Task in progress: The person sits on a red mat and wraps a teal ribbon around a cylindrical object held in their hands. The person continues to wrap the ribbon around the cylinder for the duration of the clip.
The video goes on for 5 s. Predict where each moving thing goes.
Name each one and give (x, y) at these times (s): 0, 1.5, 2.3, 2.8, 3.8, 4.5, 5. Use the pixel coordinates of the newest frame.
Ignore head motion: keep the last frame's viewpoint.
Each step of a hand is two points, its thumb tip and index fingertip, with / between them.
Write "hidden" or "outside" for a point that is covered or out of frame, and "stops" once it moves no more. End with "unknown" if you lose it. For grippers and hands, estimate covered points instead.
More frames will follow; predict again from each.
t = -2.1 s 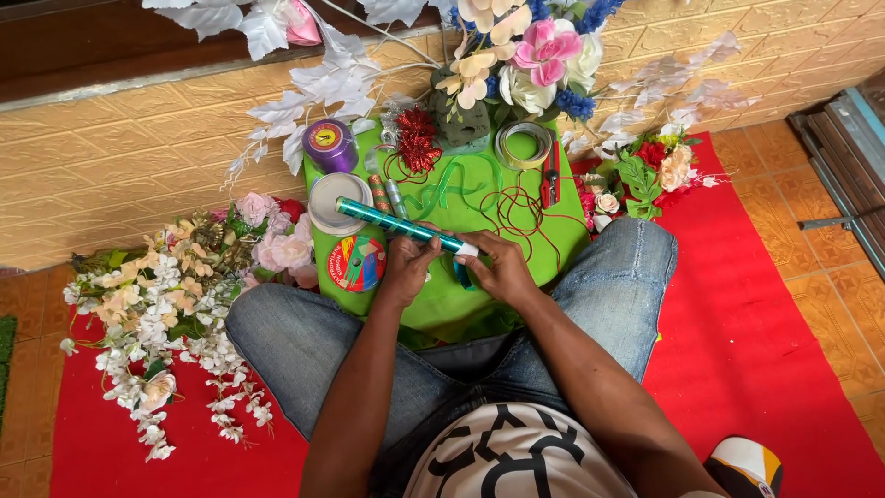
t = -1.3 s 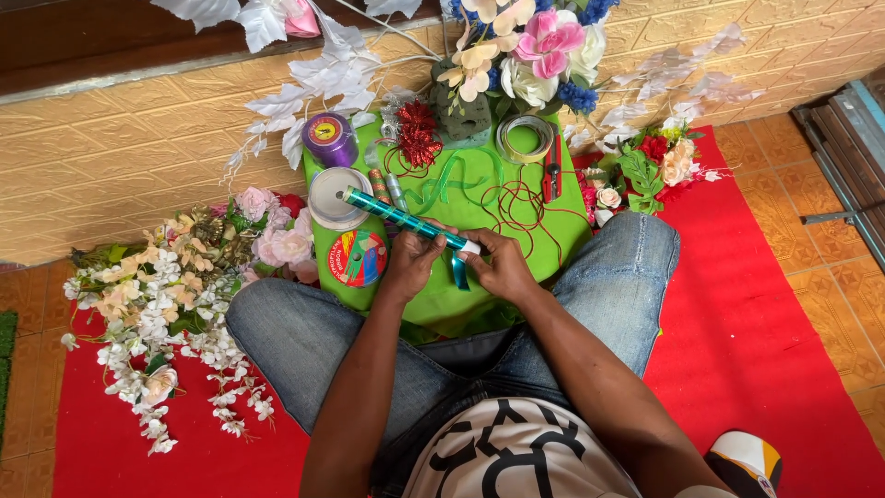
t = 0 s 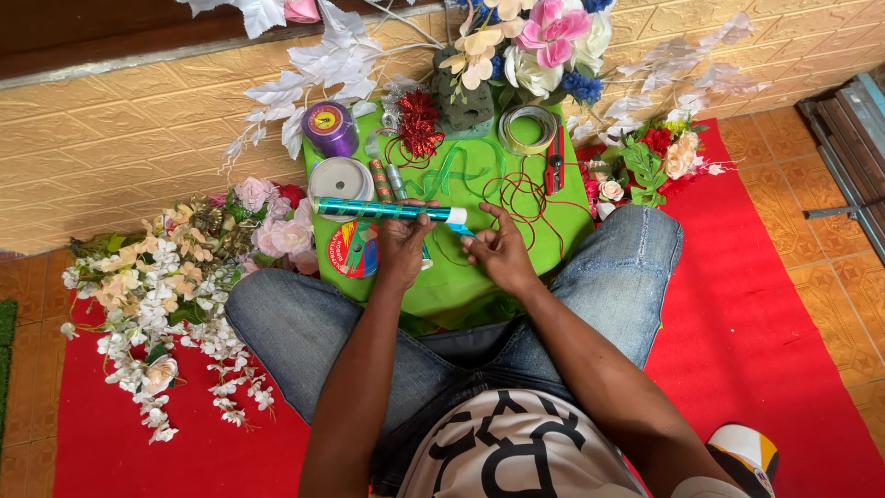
tube wrapped in shiny teal ribbon: (391, 210) (409, 213) (417, 217) (415, 214) (418, 204) (416, 205) (409, 207)
left hand: (427, 213)/(423, 203) (445, 216)/(443, 216) (448, 224)/(446, 219) (446, 229)/(446, 219) (447, 226)/(443, 205) (447, 223)/(437, 206) (443, 218)/(431, 206)
right hand: (465, 241)/(479, 208) (475, 214)/(476, 223) (483, 222)/(482, 231) (477, 231)/(471, 236) (479, 230)/(473, 230) (473, 226)/(471, 224) (468, 228)/(468, 221)

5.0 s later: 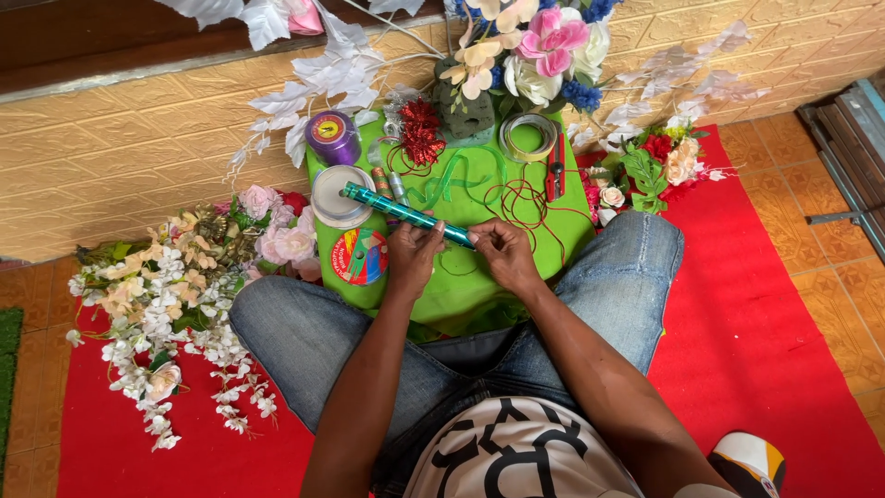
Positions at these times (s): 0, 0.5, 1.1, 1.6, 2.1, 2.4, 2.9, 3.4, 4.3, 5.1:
left hand: (445, 224)/(433, 213) (414, 214)/(431, 214) (426, 216)/(434, 218) (440, 223)/(433, 216) (447, 230)/(430, 216) (450, 231)/(430, 215) (453, 234)/(432, 213) (429, 219)/(427, 209) (435, 228)/(416, 201) (422, 218)/(402, 198)

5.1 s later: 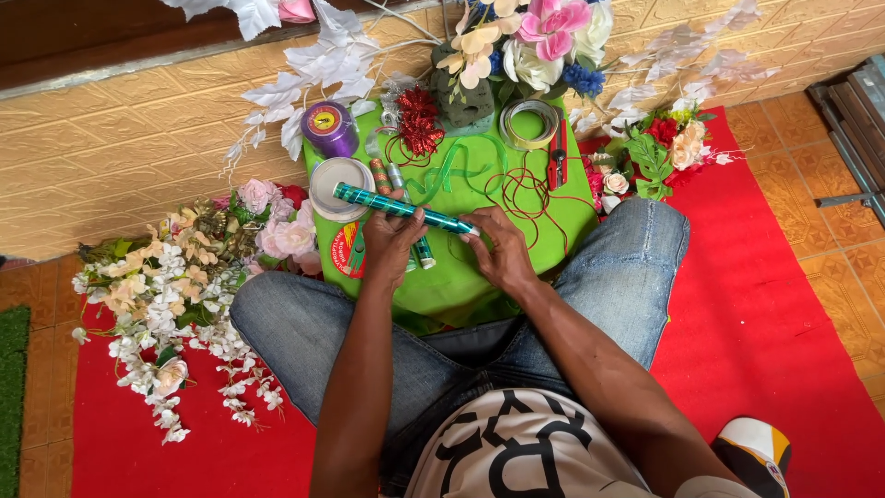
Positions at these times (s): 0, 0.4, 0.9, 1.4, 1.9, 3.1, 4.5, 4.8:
left hand: (422, 210)/(402, 189) (425, 221)/(409, 188) (426, 214)/(413, 191) (427, 213)/(413, 200) (431, 209)/(417, 201) (447, 221)/(422, 207) (442, 232)/(424, 217) (446, 231)/(426, 213)

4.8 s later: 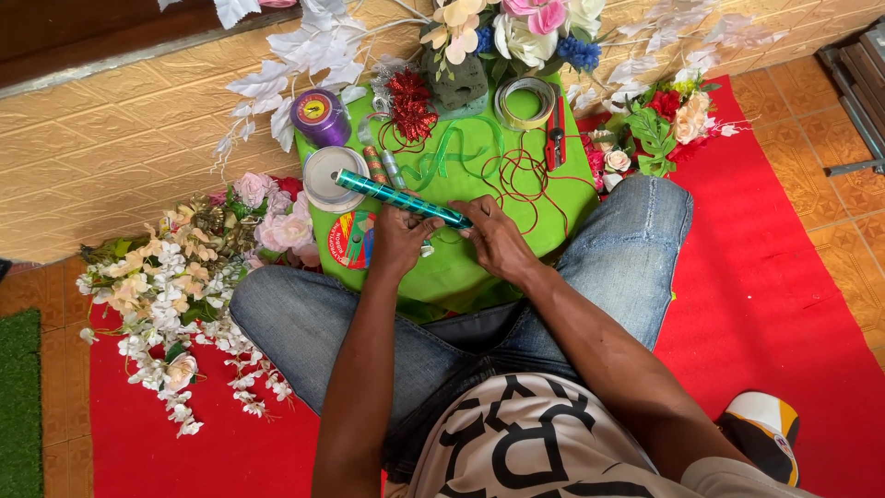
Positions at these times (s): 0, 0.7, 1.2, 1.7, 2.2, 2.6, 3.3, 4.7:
left hand: (442, 218)/(422, 200) (433, 228)/(425, 237) (434, 225)/(425, 242) (440, 220)/(431, 238) (443, 219)/(434, 215) (443, 212)/(441, 209) (442, 222)/(441, 223) (428, 211)/(422, 229)

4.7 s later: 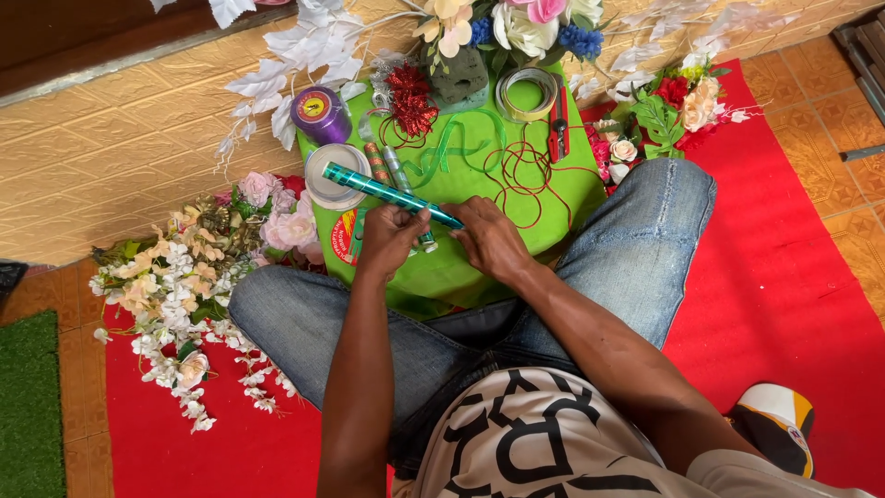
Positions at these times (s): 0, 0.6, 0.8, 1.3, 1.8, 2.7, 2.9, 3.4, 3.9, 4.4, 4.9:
tube wrapped in shiny teal ribbon: (394, 196) (398, 191) (395, 189) (401, 189) (401, 191) (404, 191) (404, 190) (406, 185) (403, 181) (407, 180) (414, 178)
left hand: (430, 208)/(424, 226) (440, 217)/(427, 223) (437, 213)/(427, 218) (436, 212)/(430, 219) (437, 214)/(430, 221) (444, 224)/(429, 222) (444, 222)/(430, 196) (446, 216)/(424, 178) (435, 203)/(419, 179) (440, 213)/(420, 186) (438, 223)/(409, 178)

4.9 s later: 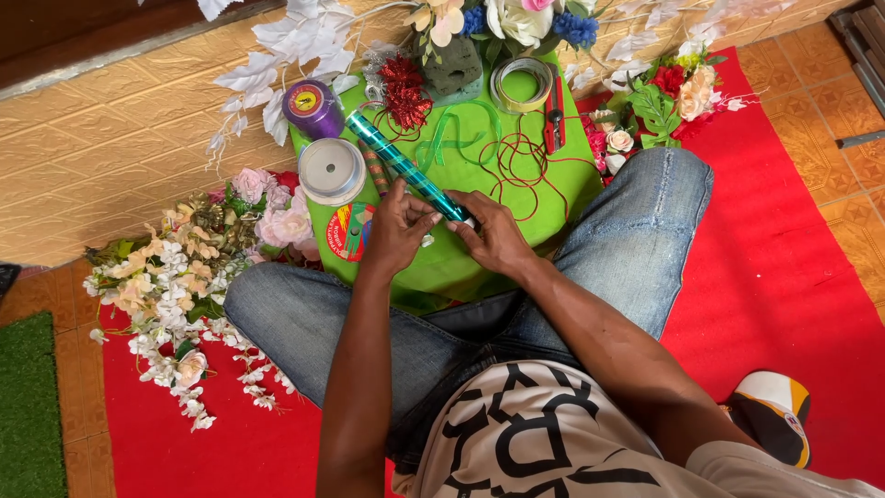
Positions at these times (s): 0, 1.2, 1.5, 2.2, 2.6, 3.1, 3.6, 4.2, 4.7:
left hand: (434, 216)/(405, 171) (435, 210)/(427, 188) (442, 218)/(426, 187) (441, 215)/(424, 195) (423, 201)/(418, 190) (428, 206)/(428, 186) (429, 205)/(424, 184) (443, 206)/(422, 184) (447, 204)/(427, 188)

